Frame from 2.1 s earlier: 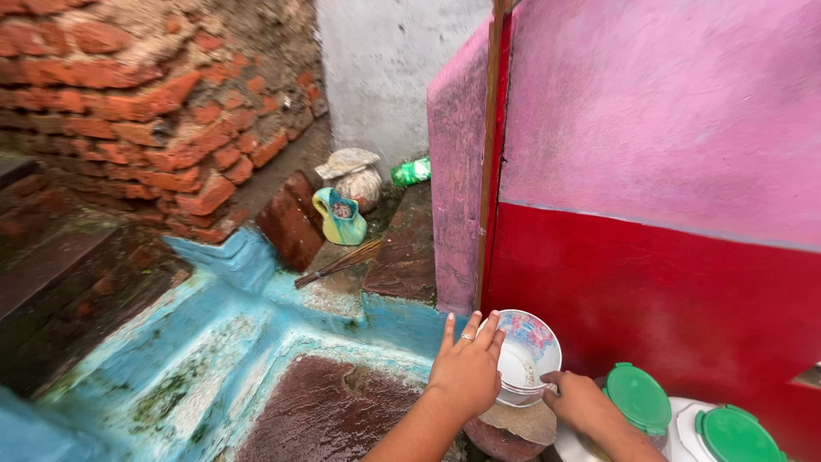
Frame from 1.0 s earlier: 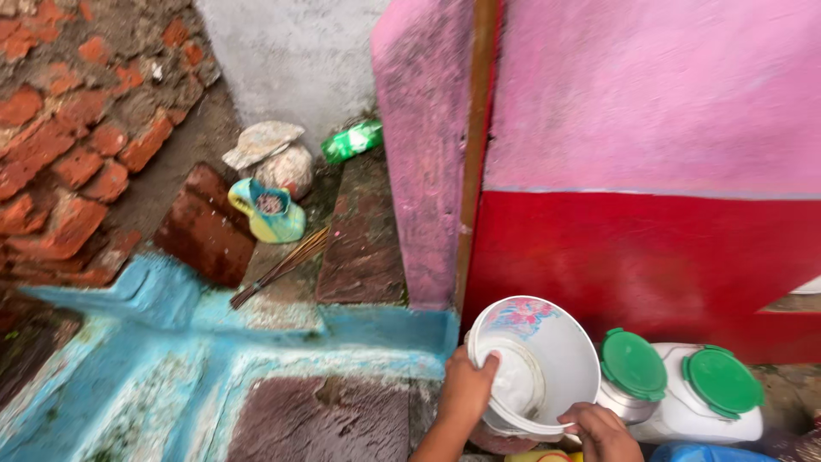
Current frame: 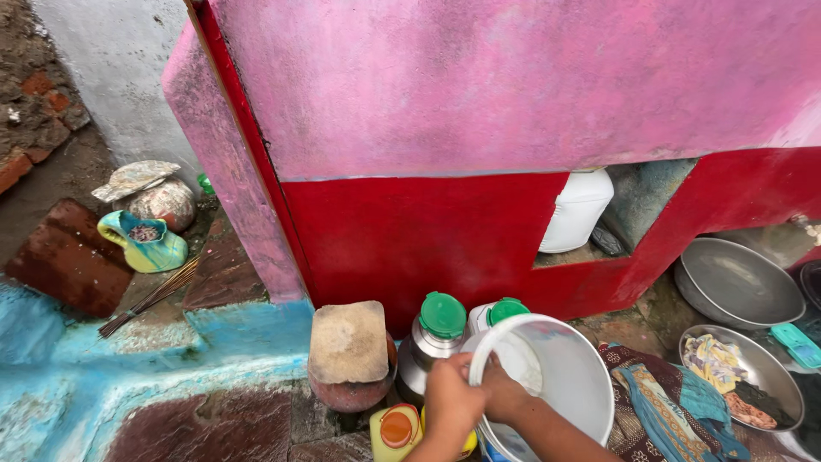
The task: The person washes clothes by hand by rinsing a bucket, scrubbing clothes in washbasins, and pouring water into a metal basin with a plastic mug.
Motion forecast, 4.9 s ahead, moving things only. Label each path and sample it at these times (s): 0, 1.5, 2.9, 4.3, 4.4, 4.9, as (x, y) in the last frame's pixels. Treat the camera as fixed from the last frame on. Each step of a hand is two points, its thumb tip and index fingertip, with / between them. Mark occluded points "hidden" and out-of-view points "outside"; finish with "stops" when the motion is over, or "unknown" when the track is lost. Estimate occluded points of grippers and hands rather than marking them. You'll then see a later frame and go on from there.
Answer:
white plastic bucket with floral print: (541, 390) outside hidden outside outside outside
left hand: (485, 388)/(477, 360) outside outside outside outside outside
right hand: (464, 386)/(488, 350) outside unknown

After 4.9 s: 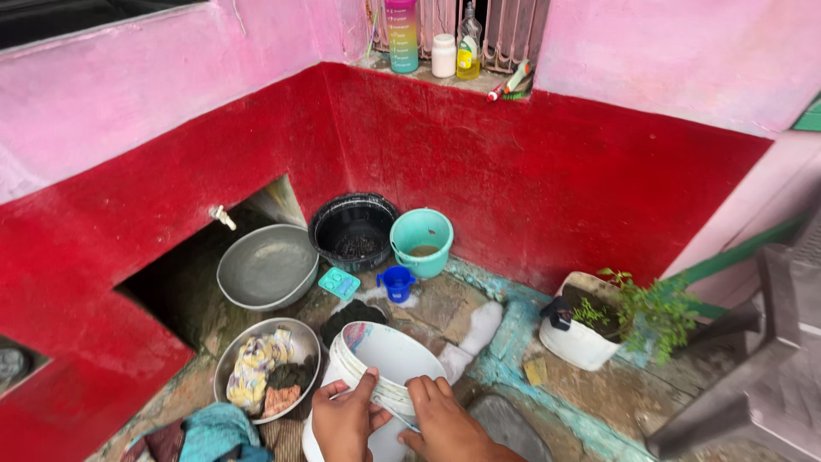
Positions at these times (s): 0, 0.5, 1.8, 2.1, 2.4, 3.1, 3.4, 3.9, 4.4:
white plastic bucket with floral print: (378, 385) (402, 226) (470, 190) (436, 198) (376, 203) (244, 240) (242, 244) (263, 240) (275, 299)
left hand: (372, 373)/(348, 383) (427, 210)/(414, 204) (422, 241)/(425, 259) (398, 262)/(395, 269) (356, 262)/(335, 276) (220, 301)/(231, 298) (224, 307)/(235, 300) (257, 291)/(254, 295) (276, 339)/(272, 343)
right hand: (407, 443)/(413, 393) (431, 244)/(431, 238) (486, 230)/(471, 213) (467, 241)/(447, 234) (405, 214)/(412, 191) (305, 248)/(310, 243) (301, 248)/(307, 242) (310, 244)/(311, 239) (318, 294)/(317, 288)

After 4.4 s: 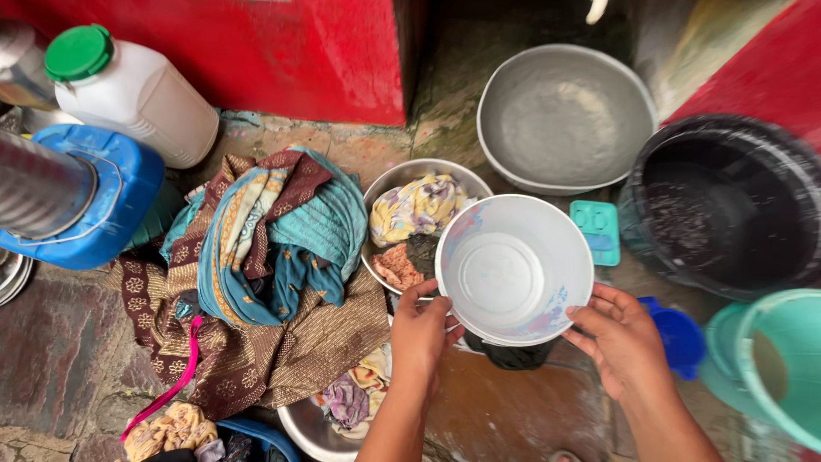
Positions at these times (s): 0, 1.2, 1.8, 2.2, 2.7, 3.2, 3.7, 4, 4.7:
white plastic bucket with floral print: (514, 269) (492, 351) (491, 378) stops
round steel washbasin with wide rim: (336, 408) (336, 408) (349, 439) (383, 450) (380, 424) stops
bunch of wet purple and yellow clothes: (354, 395) (354, 395) (354, 395) (354, 395) (387, 422) (388, 409) (385, 402) (379, 408) (387, 399)
left hand: (445, 299)/(437, 285) (459, 372)/(443, 336) (416, 406)/(405, 400) (453, 435)/(452, 421) (331, 397)/(317, 375) (314, 374)/(310, 363) (341, 380)/(343, 377) (340, 377)/(354, 373) (388, 426)/(374, 369)
right hand: (576, 311)/(586, 288) (537, 341)/(543, 321) (471, 377)/(479, 362) (432, 395)/(428, 385) (397, 452)/(385, 422) (378, 459)/(385, 406) (399, 420)/(387, 381) (413, 411)/(389, 391) (406, 419)/(380, 366)

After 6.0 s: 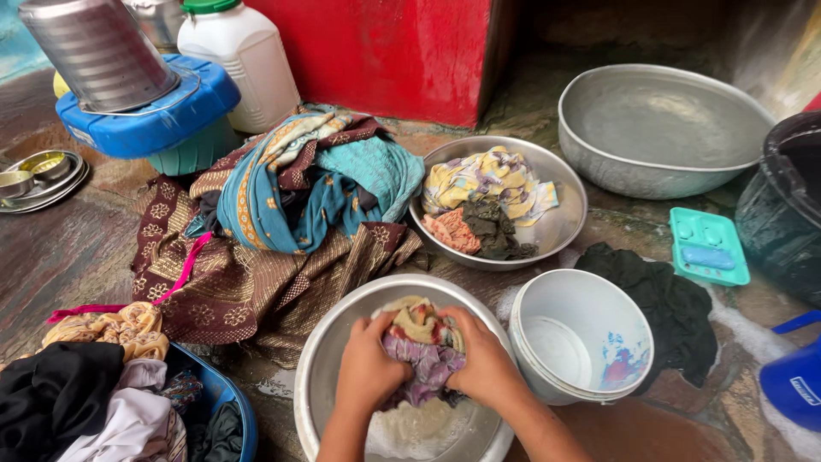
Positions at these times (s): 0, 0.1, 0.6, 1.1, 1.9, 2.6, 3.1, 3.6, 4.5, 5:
white plastic bucket with floral print: (580, 338) (580, 338) (580, 338) (580, 338) (580, 338) (581, 328) (593, 340) outside outside hidden
bunch of wet purple and yellow clothes: (421, 349) (429, 338) (591, 288) (579, 305) (592, 319) (577, 333) (593, 338) (804, 358) outside hidden
left hand: (407, 368)/(397, 315) (409, 353)/(404, 298) (547, 299)/(545, 230) (573, 338)/(576, 288) (583, 335)/(590, 327) (603, 374)/(567, 364) (561, 382)/(569, 384) (707, 360)/(710, 354) (602, 321)/(616, 297) (353, 215)/(350, 213)
right hand: (452, 379)/(442, 314) (452, 369)/(451, 293) (591, 320)/(584, 226) (593, 340)/(591, 299) (606, 301)/(605, 292) (627, 346)/(663, 333) (631, 356)/(637, 355) (771, 404)/(778, 402) (601, 293)/(588, 290) (388, 249)/(388, 236)

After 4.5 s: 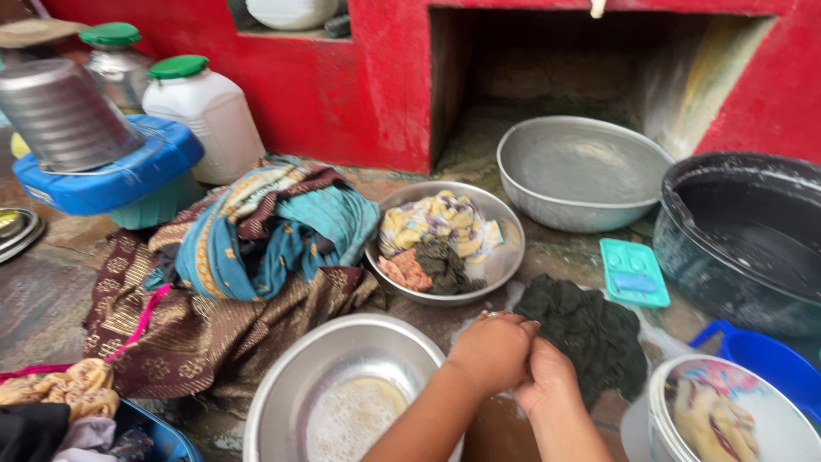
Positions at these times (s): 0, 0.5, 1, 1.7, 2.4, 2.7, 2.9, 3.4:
left hand: (517, 354)/(528, 330) (292, 269)/(290, 267) (254, 274)/(239, 257) (246, 244)/(241, 246) (278, 253)/(281, 247) (340, 247)/(333, 237) (352, 239)/(340, 228) (353, 221)/(337, 224)
right hand: (525, 328)/(514, 325) (326, 299)/(328, 287) (292, 321)/(296, 314) (327, 316)/(329, 315) (358, 329)/(361, 327) (370, 335)/(370, 340) (377, 347)/(387, 351) (418, 335)/(421, 343)

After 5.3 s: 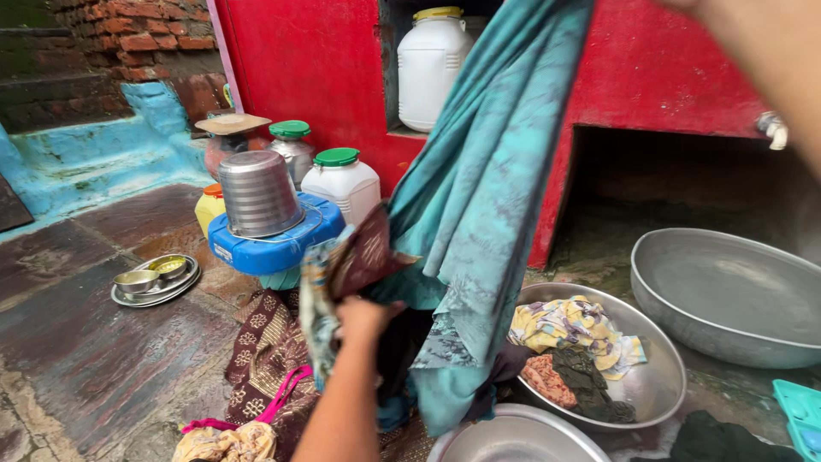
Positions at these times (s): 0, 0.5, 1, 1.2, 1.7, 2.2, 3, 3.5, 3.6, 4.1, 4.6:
maroon cloth with gold pattern: (276, 366) (260, 374) stops
turquoise patterned garment: hidden hidden (592, 221) (631, 272) (782, 351) outside outside stops
blue cloth with orange and cream pattern: (327, 314) (347, 408) stops
blue plastic mug: hidden hidden hidden outside outside outside outside outside outside (786, 420) (715, 393)
left hand: (401, 307)/(349, 294) (350, 363)/(326, 348) (572, 295)/(578, 292) (617, 248)/(625, 252) outside outside/(718, 447) outside outside outside outside/(633, 461) (562, 417)/(562, 427)

